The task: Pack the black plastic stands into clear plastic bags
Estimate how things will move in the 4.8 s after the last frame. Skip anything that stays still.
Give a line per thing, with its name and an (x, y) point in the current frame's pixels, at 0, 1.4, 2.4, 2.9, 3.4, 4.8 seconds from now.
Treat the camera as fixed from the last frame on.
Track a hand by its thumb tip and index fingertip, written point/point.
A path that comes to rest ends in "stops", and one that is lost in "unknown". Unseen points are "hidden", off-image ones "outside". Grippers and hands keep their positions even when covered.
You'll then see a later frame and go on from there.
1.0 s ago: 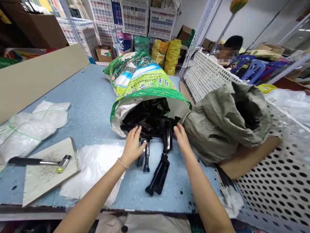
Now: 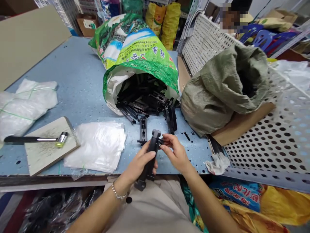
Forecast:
black plastic stand: (150, 159) (120, 160) (119, 148) (133, 152) hidden (141, 153)
black plastic stand: (143, 130) (143, 130) (143, 130) (143, 130) (145, 140) (117, 152)
left hand: (157, 152)/(157, 141) (125, 143)/(133, 140) (121, 137)/(122, 128) (130, 145)/(129, 136) (148, 137)/(149, 129) (125, 144)/(128, 130)
right hand: (161, 147)/(161, 138) (137, 143)/(142, 140) (128, 161)/(132, 153) (141, 132)/(147, 122) (155, 137)/(155, 136) (134, 143)/(142, 141)

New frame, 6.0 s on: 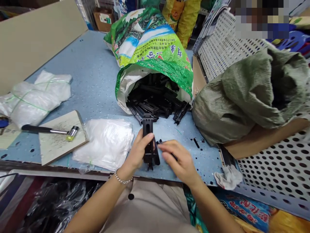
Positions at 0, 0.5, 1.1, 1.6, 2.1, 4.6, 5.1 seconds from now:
black plastic stand: (164, 131) (138, 145) (146, 150) hidden hidden (156, 142) (156, 142)
black plastic stand: (182, 113) (182, 113) (183, 110) (157, 142) (137, 145) (143, 136) (143, 136)
right hand: (162, 153)/(158, 142) (148, 139)/(149, 145) (177, 116)/(184, 114) (170, 152)/(165, 149) (147, 152)/(147, 153) (143, 167)/(149, 163) (178, 146)/(182, 134)

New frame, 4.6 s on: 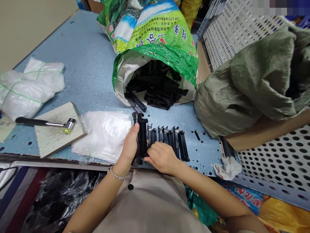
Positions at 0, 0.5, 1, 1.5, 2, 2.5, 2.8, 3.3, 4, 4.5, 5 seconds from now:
black plastic stand: (152, 137) (152, 137) (152, 137) (152, 137) (152, 137) (152, 137) (152, 137) (152, 137) (132, 131) (130, 126) (110, 120)
black plastic stand: (140, 138) (139, 142) (137, 132) (135, 124) (115, 125) (121, 140) (118, 144) (97, 149) hidden hidden hidden
clear plastic bag: hidden hidden hidden (115, 133) (103, 137) (104, 136) (100, 138) (96, 146) hidden hidden hidden
left hand: (138, 122)/(144, 131) (136, 129)/(140, 131) unknown
right hand: (144, 160)/(149, 156) (180, 139)/(183, 127) (137, 152)/(137, 144) (137, 139)/(134, 134) (119, 136)/(117, 135) (129, 147)/(123, 151) (130, 143)/(122, 154) (114, 173)/(108, 159) (144, 129)/(139, 124) (135, 132)/(132, 133) (117, 127)/(120, 129)

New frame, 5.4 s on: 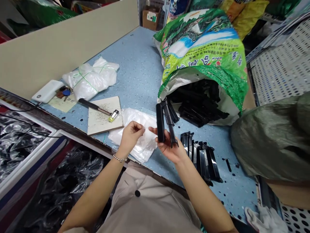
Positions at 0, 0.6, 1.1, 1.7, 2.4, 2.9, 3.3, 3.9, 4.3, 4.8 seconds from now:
black plastic stand: (200, 161) (200, 161) (200, 161) (200, 161) (200, 161) (200, 161) (200, 161) (194, 161) (185, 154) (155, 137)
black plastic stand: (188, 146) (188, 146) (188, 146) (179, 149) (157, 135) (155, 157) (155, 150) hidden hidden hidden
black plastic stand: (165, 123) (155, 143) (120, 162) hidden hidden hidden hidden hidden hidden hidden
clear plastic bag: (145, 135) (145, 137) (117, 149) hidden hidden hidden hidden hidden hidden hidden
clear plastic bag: hidden hidden hidden hidden (143, 140) (142, 138) (152, 140) hidden hidden hidden
clear plastic bag: hidden hidden hidden hidden hidden hidden hidden hidden (149, 134) (144, 140)
left hand: (144, 130)/(141, 129) (139, 137)/(148, 125) (120, 179)/(128, 165) (122, 152)/(120, 153) (146, 137)/(144, 139) (137, 137)/(142, 127) (152, 174)/(166, 161) (83, 174)/(77, 180) (155, 144)/(155, 146) (150, 141)/(144, 142)
right hand: (161, 130)/(156, 131) (157, 145)/(153, 152) (164, 157)/(155, 148) (187, 147)/(180, 141) (156, 142)/(154, 145) (161, 163)/(158, 167) (155, 162)/(152, 157) (195, 169)/(199, 165) (185, 159)/(182, 154) (156, 144)/(153, 143)

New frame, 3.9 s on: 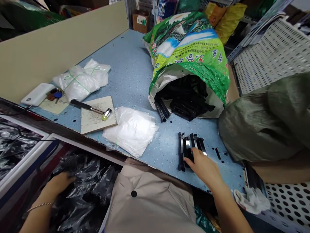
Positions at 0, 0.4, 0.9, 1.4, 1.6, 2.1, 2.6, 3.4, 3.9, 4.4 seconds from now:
black plastic stand: (201, 145) (201, 145) (201, 145) (201, 145) (201, 145) (201, 145) (201, 145) (201, 154) (180, 143) (170, 127)
black plastic stand: (186, 151) (176, 144) (145, 127) (162, 135) (168, 134) (157, 129) (156, 143) hidden hidden hidden
clear plastic bag: hidden (142, 129) (136, 134) (137, 132) (142, 132) (141, 133) (141, 133) hidden hidden hidden
left hand: (78, 173)/(72, 179) (148, 138)/(149, 140) (143, 135)/(137, 136) (131, 129)/(129, 129) (138, 133)/(143, 132) (135, 133)/(137, 132) (138, 137)/(145, 124) unknown
right hand: (187, 159)/(191, 155) (177, 150)/(174, 146) (147, 136)/(145, 136) (163, 140)/(163, 143) (170, 141)/(169, 143) (156, 134)/(155, 136) (159, 149)/(155, 151) (198, 150)/(199, 145) (182, 148)/(178, 147) (169, 132)/(164, 131)

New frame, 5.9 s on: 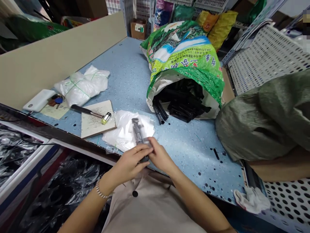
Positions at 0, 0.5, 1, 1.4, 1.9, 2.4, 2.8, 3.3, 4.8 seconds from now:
black plastic stand: (160, 112) (161, 112) (161, 138) (164, 138) (170, 150) (176, 152) stops
black plastic stand: hidden hidden hidden hidden hidden (175, 121) (164, 139) (159, 132) (167, 153)
black plastic stand: hidden hidden hidden hidden hidden hidden (180, 109) (180, 109) (158, 135)
right hand: (145, 152)/(143, 142) (165, 116)/(164, 114) (172, 142)/(165, 142) (174, 132)/(171, 142) (173, 122)/(173, 121) (179, 119)/(173, 118) (173, 127)/(172, 127) (165, 148)/(165, 151) (165, 144)/(167, 147)

